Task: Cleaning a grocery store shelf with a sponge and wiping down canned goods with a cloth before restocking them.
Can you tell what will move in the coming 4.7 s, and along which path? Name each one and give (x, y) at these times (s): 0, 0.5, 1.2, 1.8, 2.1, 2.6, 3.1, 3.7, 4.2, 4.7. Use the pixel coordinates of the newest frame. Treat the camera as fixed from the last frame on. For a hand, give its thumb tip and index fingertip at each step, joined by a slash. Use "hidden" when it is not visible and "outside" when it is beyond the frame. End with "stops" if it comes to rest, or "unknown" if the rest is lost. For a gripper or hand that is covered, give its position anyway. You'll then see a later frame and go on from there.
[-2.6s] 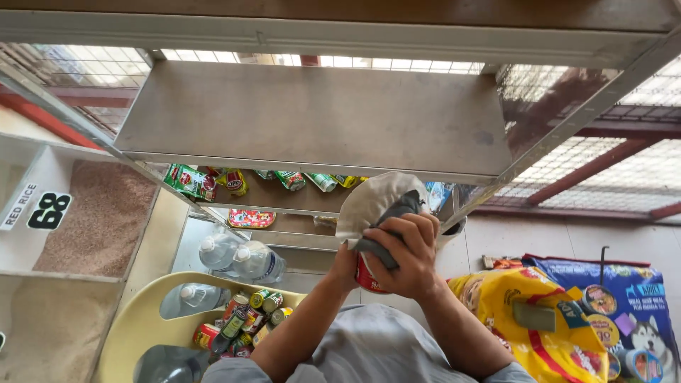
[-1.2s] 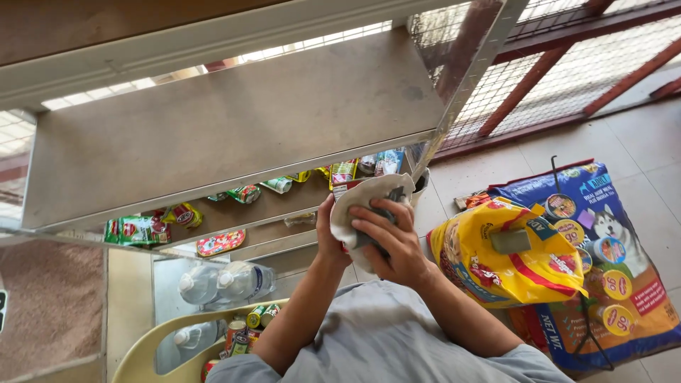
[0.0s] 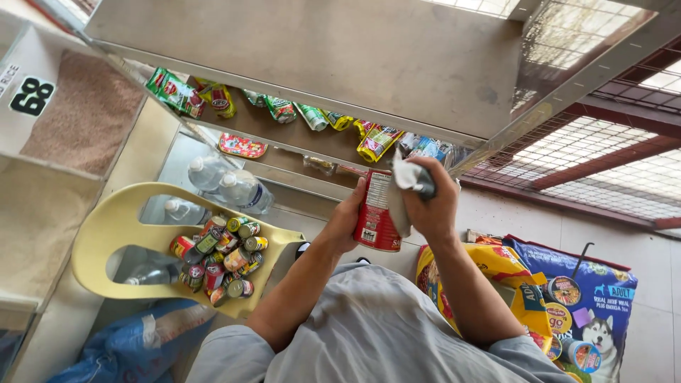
red sardine can: (380, 213) (354, 230) (310, 210) (294, 211) (286, 212) (289, 202) (320, 195) (349, 191) (361, 210) (375, 223)
white and gray cloth: (410, 186) (362, 206) (315, 195) (281, 192) (302, 174) (302, 176) (320, 191) (356, 205) (372, 175) (396, 199)
left hand: (357, 179)/(381, 185) (335, 200)/(356, 198) (294, 173)/(323, 177) (283, 164)/(307, 175) (278, 171)/(305, 193) (276, 170)/(301, 184) (312, 167)/(337, 171) (340, 178)/(361, 180) (335, 182)/(360, 179) (356, 194)/(378, 194)
right hand: (391, 182)/(400, 161) (350, 227)/(356, 190) (301, 206)/(298, 164) (263, 207)/(286, 167) (293, 167)/(308, 146) (292, 175)/(299, 144) (300, 211)/(320, 171) (343, 231)/(349, 192) (358, 171)/(357, 143) (383, 205)/(383, 174)

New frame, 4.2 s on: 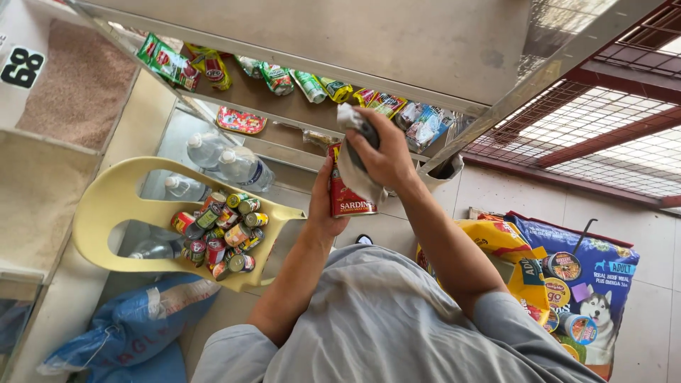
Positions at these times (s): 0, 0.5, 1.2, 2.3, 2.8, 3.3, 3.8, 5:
red sardine can: (349, 185) (364, 201) (341, 197) (243, 146) (249, 156) (255, 166) hidden hidden
white and gray cloth: (359, 147) (384, 172) (363, 157) (224, 160) (232, 155) (255, 149) (233, 165) (298, 175)
left hand: (322, 156)/(347, 153) (344, 170)/(367, 170) (324, 160)/(349, 176) (232, 125)/(262, 136) (254, 138)/(277, 153) (253, 134)/(275, 146) (251, 141)/(272, 147) (305, 163)/(325, 167)
right hand: (344, 143)/(343, 113) (370, 178)/(371, 147) (350, 157)/(355, 127) (217, 188)/(219, 145) (221, 170)/(230, 131) (243, 154)/(246, 121) (218, 182)/(230, 140) (288, 202)/(280, 169)

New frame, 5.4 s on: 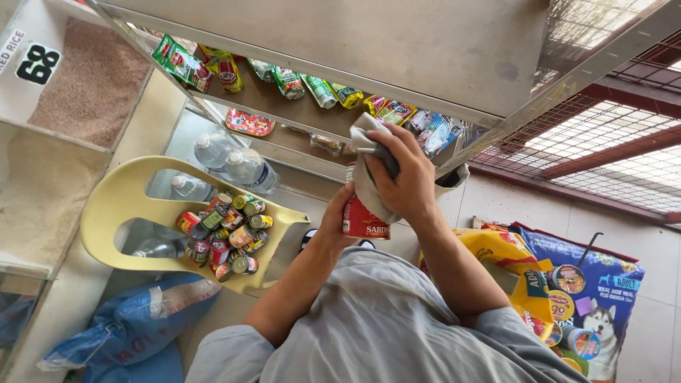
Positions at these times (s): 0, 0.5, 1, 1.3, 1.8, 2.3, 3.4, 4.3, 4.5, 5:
red sardine can: (364, 210) (356, 204) (351, 198) (305, 144) (284, 152) (318, 169) (374, 156) (422, 152) (410, 150) (385, 142)
white and gray cloth: (373, 162) (375, 191) (356, 145) (311, 146) (286, 121) (329, 114) (399, 143) (458, 144) (442, 154) (417, 155)
left hand: (348, 180)/(366, 179) (346, 166)/(371, 161) (336, 149)/(354, 155) (309, 138)/(314, 130) (282, 112)/(304, 125) (327, 125)/(340, 142) (366, 124)/(388, 120) (438, 190)/(435, 129) (432, 172)/(438, 123) (406, 166)/(404, 119)
right hand: (366, 161)/(367, 136) (363, 208)/(363, 170) (348, 147)/(368, 111) (295, 179)/(316, 128) (278, 142)/(294, 102) (310, 138)/(337, 97) (391, 154)/(401, 119) (471, 153)/(466, 121) (444, 191)/(437, 161) (408, 179)/(403, 154)

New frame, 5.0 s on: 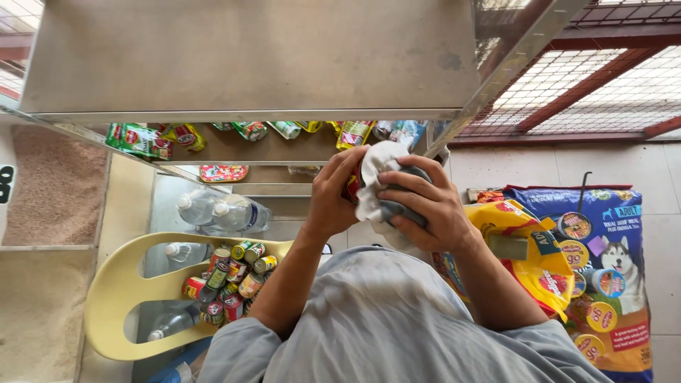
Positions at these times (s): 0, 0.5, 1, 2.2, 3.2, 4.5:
red sardine can: (356, 179) (293, 193) (269, 216) hidden (363, 165) (399, 126)
white and gray cloth: (389, 189) (322, 196) (288, 210) (310, 228) (394, 198) (399, 201)
left hand: (384, 195)/(368, 153) (325, 213)/(303, 164) (298, 237)/(287, 187) (327, 247)/(328, 190) (344, 145)/(371, 152) (417, 122)/(389, 83)
right hand: (387, 217)/(375, 191) (312, 211)/(315, 199) (277, 223)/(281, 217) (299, 233)/(307, 231) (382, 209)/(388, 200) (394, 202)/(396, 196)

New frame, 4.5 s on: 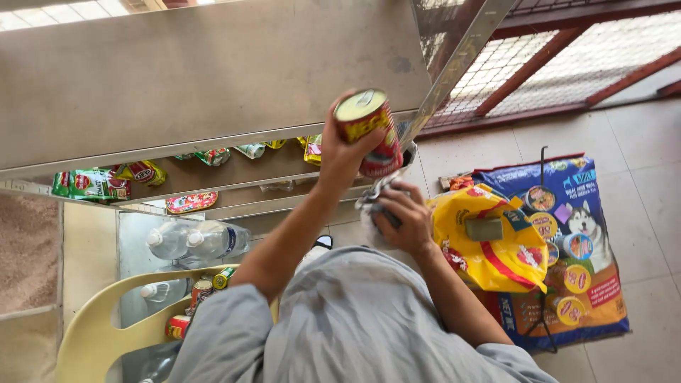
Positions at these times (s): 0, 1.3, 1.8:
red sardine can: (368, 133) outside outside
white and gray cloth: (380, 206) (449, 339) (422, 255)
left hand: (385, 127)/(352, 90) (364, 17)/outside (281, 242)/(279, 235)
right hand: (376, 208)/(376, 201) (460, 331)/(462, 338) (421, 245)/(426, 248)

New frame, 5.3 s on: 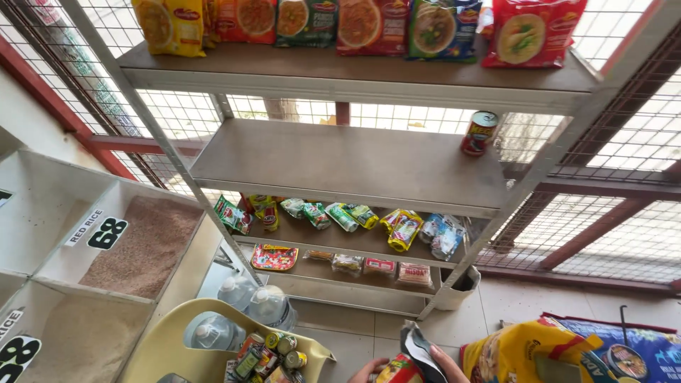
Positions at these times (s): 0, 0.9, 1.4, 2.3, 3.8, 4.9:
white and gray cloth: (421, 353) (416, 303) (370, 278) (406, 268) (461, 281) (433, 240)
red and yellow corn can: (397, 371) (385, 290) (366, 255) (389, 294) (440, 295) (410, 273)
left hand: outside/(386, 366) (376, 280)/(383, 273) (366, 253)/(373, 258) (388, 260)/(406, 275) (423, 268)/(438, 276) (413, 239)/(434, 258)
right hand: (431, 343)/(415, 341) (400, 308)/(409, 290) (353, 307)/(367, 265) (392, 287)/(401, 252) (461, 301)/(458, 275) (413, 266)/(424, 237)

